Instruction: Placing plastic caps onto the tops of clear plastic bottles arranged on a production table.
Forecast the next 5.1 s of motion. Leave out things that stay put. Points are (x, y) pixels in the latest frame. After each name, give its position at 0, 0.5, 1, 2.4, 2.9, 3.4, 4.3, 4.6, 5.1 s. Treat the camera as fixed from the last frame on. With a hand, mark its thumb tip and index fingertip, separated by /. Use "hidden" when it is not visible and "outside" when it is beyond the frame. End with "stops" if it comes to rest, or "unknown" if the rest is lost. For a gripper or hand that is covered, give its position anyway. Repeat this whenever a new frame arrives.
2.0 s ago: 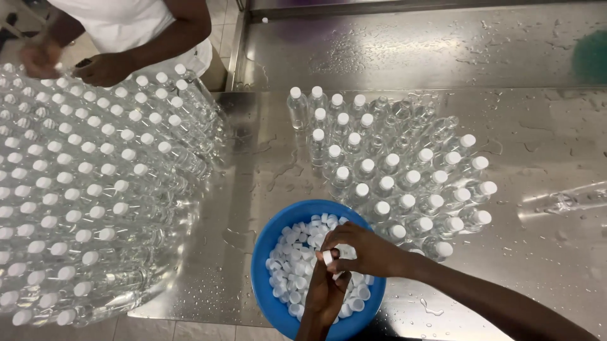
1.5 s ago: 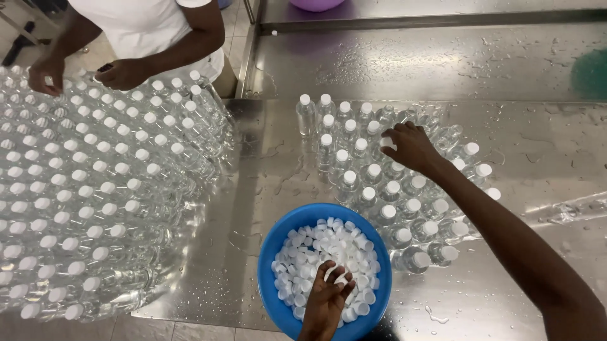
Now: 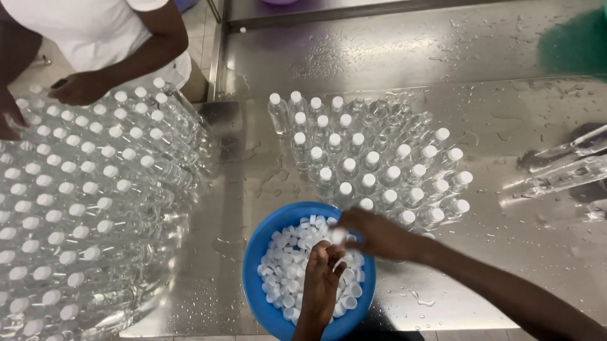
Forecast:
handful of white caps: hidden hidden hidden (319, 290) (309, 280) (305, 288) (321, 273) (326, 275) (322, 283)
white bottle cap: (338, 234) (383, 133) (386, 138) stops
white bottle cap: hidden hidden hidden (319, 261) (380, 140) (371, 118) stops
white bottle cap: hidden hidden hidden hidden hidden hidden hidden (333, 239) (351, 108)
left hand: (320, 250)/(327, 245) (289, 274)/(289, 270) (317, 281)/(296, 253) (307, 260)/(322, 255) (294, 262)/(310, 257) (286, 272)/(302, 265) (304, 256)/(320, 251) (310, 255)/(327, 251) (306, 261)/(324, 260)
right hand: (341, 245)/(330, 229) (376, 140)/(380, 127) (389, 135)/(384, 134) (319, 268)/(312, 253) (375, 144)/(373, 130) (371, 115)/(368, 115) (367, 121)/(372, 109) (334, 246)/(324, 237) (352, 110)/(351, 112)

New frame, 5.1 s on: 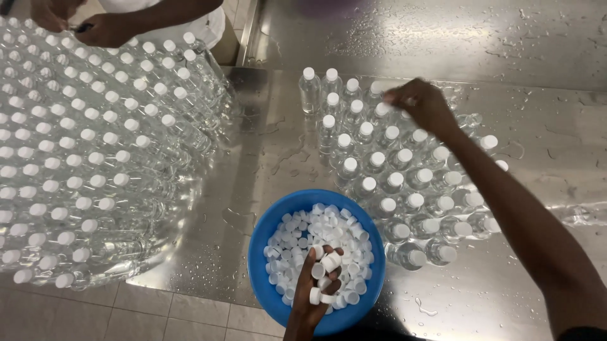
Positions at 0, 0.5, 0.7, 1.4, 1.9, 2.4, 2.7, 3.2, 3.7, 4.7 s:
handful of white caps: (323, 275) (317, 274) (325, 270) (351, 273) (331, 269) (323, 263) (328, 253) (323, 245) (344, 263) (328, 265)
white bottle cap: (389, 96) (400, 90) stops
white bottle cap: hidden hidden hidden (350, 242) (438, 116) stops
white bottle cap: hidden hidden hidden hidden hidden hidden hidden hidden (348, 245) (422, 95)
left hand: (311, 250)/(329, 251) (303, 252)/(321, 253) (312, 247)/(330, 247) (341, 241)/(362, 249) (326, 245)/(336, 245) (313, 244)/(322, 244) (318, 236)/(325, 238) (314, 226)/(325, 229) (344, 248)/(350, 242) (322, 248)/(328, 245)
right hand: (390, 99)/(388, 100) (398, 85)/(396, 85) (400, 86)/(397, 84) (346, 256)/(343, 254) (430, 118)/(430, 110) (427, 116)/(426, 115) (430, 118)/(429, 115) (346, 265)/(334, 240) (344, 252)/(343, 240) (422, 90)/(414, 91)

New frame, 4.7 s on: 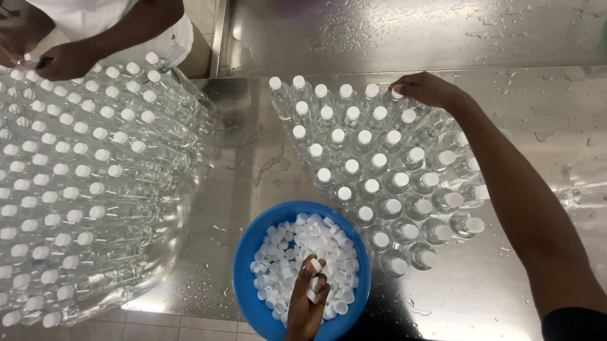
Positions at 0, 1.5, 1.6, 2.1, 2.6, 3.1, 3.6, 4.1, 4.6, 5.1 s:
handful of white caps: (315, 279) (326, 295) (323, 294) (329, 292) (350, 289) (332, 288) (322, 286) (341, 288) (344, 289) (325, 294)
white bottle cap: hidden hidden hidden hidden (356, 275) (450, 113) stops
white bottle cap: hidden hidden hidden hidden hidden hidden hidden hidden (349, 267) (421, 98)
left hand: (307, 262)/(314, 258) (325, 274)/(330, 254) (323, 274)/(328, 256) (335, 272)/(333, 248) (363, 273)/(356, 268) (333, 263)/(336, 264) (326, 273)/(330, 257) (349, 273)/(351, 251) (336, 263)/(351, 250) (306, 264)/(327, 271)
right hand: (397, 87)/(391, 89) (436, 128)/(428, 122) (436, 125)/(428, 123) (438, 129)/(432, 126) (359, 296)/(337, 264) (441, 119)/(446, 101) (445, 108)/(445, 111) (439, 112)/(447, 96) (350, 278)/(344, 268) (429, 96)/(416, 93)

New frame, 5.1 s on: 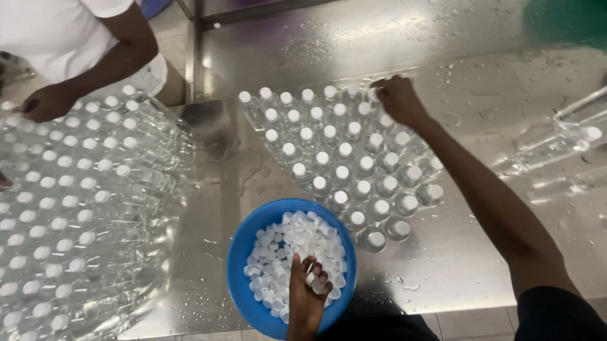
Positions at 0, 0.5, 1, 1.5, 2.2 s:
blue plastic bowl of caps: (291, 268) (291, 268) (291, 268) (293, 266) (365, 337)
handful of white caps: (316, 279) (295, 289) (253, 281) hidden hidden
left hand: (295, 255)/(315, 259) (285, 273)/(291, 271) (257, 281)/(255, 272) (239, 287)/(225, 269) outside/(283, 336)
right hand: (380, 90)/(369, 89) (381, 84)/(378, 87) (381, 86)/(380, 87) (388, 121)/(380, 121) outside/(408, 326)

